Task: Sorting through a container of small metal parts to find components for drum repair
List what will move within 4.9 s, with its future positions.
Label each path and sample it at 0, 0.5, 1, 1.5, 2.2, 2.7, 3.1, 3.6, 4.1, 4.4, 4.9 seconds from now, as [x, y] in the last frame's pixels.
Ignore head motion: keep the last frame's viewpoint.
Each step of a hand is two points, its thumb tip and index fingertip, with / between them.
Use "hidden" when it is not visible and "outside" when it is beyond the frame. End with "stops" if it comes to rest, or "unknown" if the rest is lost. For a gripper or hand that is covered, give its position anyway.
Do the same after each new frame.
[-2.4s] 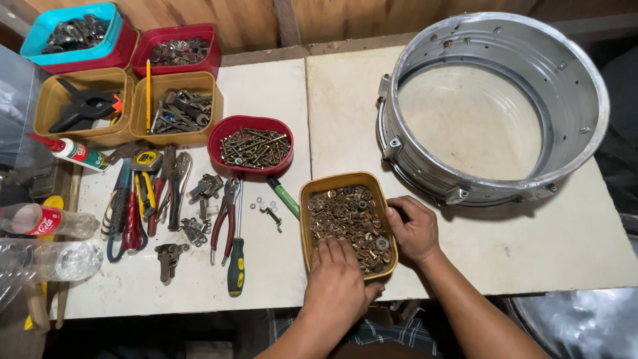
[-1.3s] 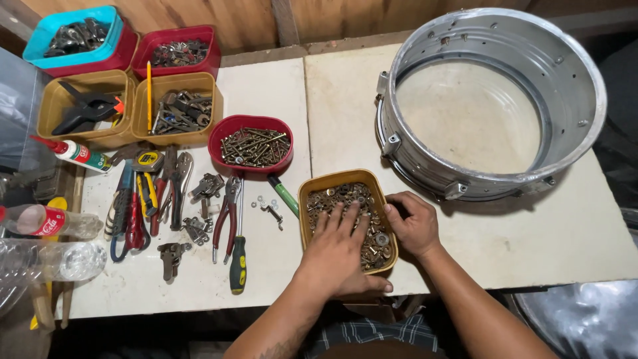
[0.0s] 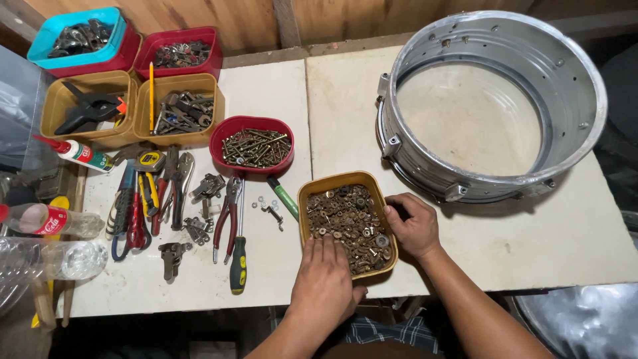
left hand: [367, 291]/[339, 242] [394, 297]/[358, 231] [381, 287]/[335, 231] [379, 306]/[338, 235] [380, 293]/[354, 224] [375, 296]/[335, 228] [402, 295]/[378, 215] [382, 299]/[360, 234] [367, 290]/[340, 235] [369, 296]/[338, 237] [388, 294]/[365, 225]

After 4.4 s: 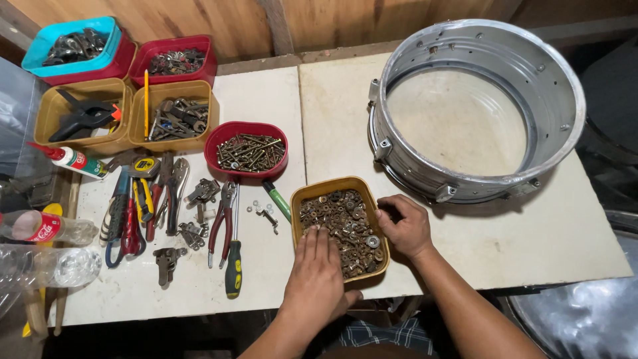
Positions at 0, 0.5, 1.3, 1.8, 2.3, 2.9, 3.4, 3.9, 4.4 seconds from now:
yellow plastic tub of nuts and washers: [340, 230] [342, 230] [340, 230] [341, 229] [342, 229] [341, 230] [343, 230] [352, 239] [352, 239]
left hand: [364, 297]/[333, 238] [382, 293]/[359, 226] [363, 294]/[332, 230] [371, 299]/[346, 232] [377, 290]/[351, 226] [360, 292]/[330, 233] [352, 282]/[346, 280] [435, 307]/[428, 276] [409, 271]/[372, 222]
right hand: [378, 211]/[381, 201] [379, 210]/[381, 202] [378, 210]/[380, 202] [378, 210]/[380, 201] [380, 209]/[381, 201] [378, 210]/[380, 201] [389, 213]/[385, 208] [404, 214]/[403, 204] [400, 221]/[402, 208]

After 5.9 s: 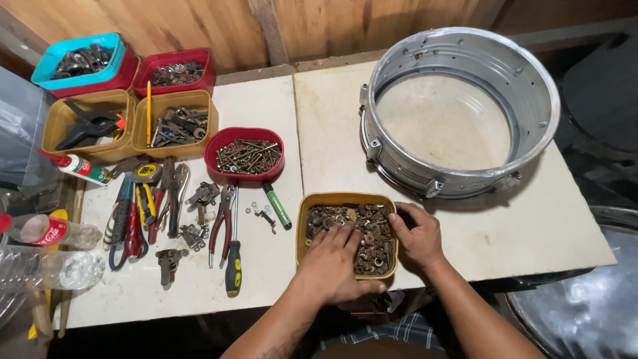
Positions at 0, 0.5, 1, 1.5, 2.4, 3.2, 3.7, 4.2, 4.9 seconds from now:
left hand: [388, 285]/[359, 228] [376, 291]/[344, 240] [399, 271]/[368, 224] [384, 299]/[361, 236] [399, 274]/[369, 222] [387, 301]/[360, 231] [379, 280]/[343, 231] [401, 278]/[368, 229] [368, 304]/[344, 240]

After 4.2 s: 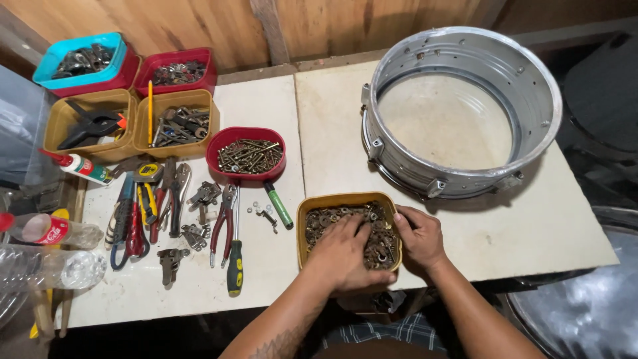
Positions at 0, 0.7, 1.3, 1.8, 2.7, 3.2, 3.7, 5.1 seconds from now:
left hand: [402, 276]/[369, 227] [369, 302]/[345, 239] [387, 283]/[362, 221] [369, 299]/[337, 234] [369, 303]/[340, 234] [370, 304]/[332, 240] [372, 297]/[340, 230] [366, 304]/[336, 237]

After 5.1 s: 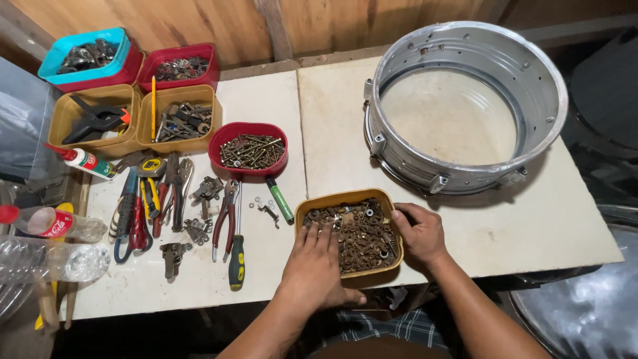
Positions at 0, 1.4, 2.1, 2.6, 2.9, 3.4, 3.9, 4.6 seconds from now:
left hand: [368, 300]/[338, 233] [391, 298]/[364, 239] [381, 309]/[355, 253] [370, 293]/[345, 246] [351, 250]/[350, 243] [364, 240]/[362, 221] [395, 259]/[368, 223] [380, 267]/[353, 240]

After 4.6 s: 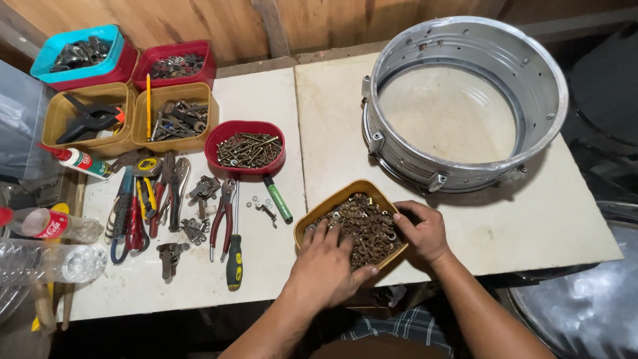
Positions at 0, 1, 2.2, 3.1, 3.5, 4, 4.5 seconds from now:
left hand: [377, 266]/[350, 238] [389, 301]/[356, 240] [378, 302]/[351, 237] [399, 243]/[362, 205] [396, 272]/[356, 224] [391, 307]/[357, 235] [399, 254]/[361, 206]

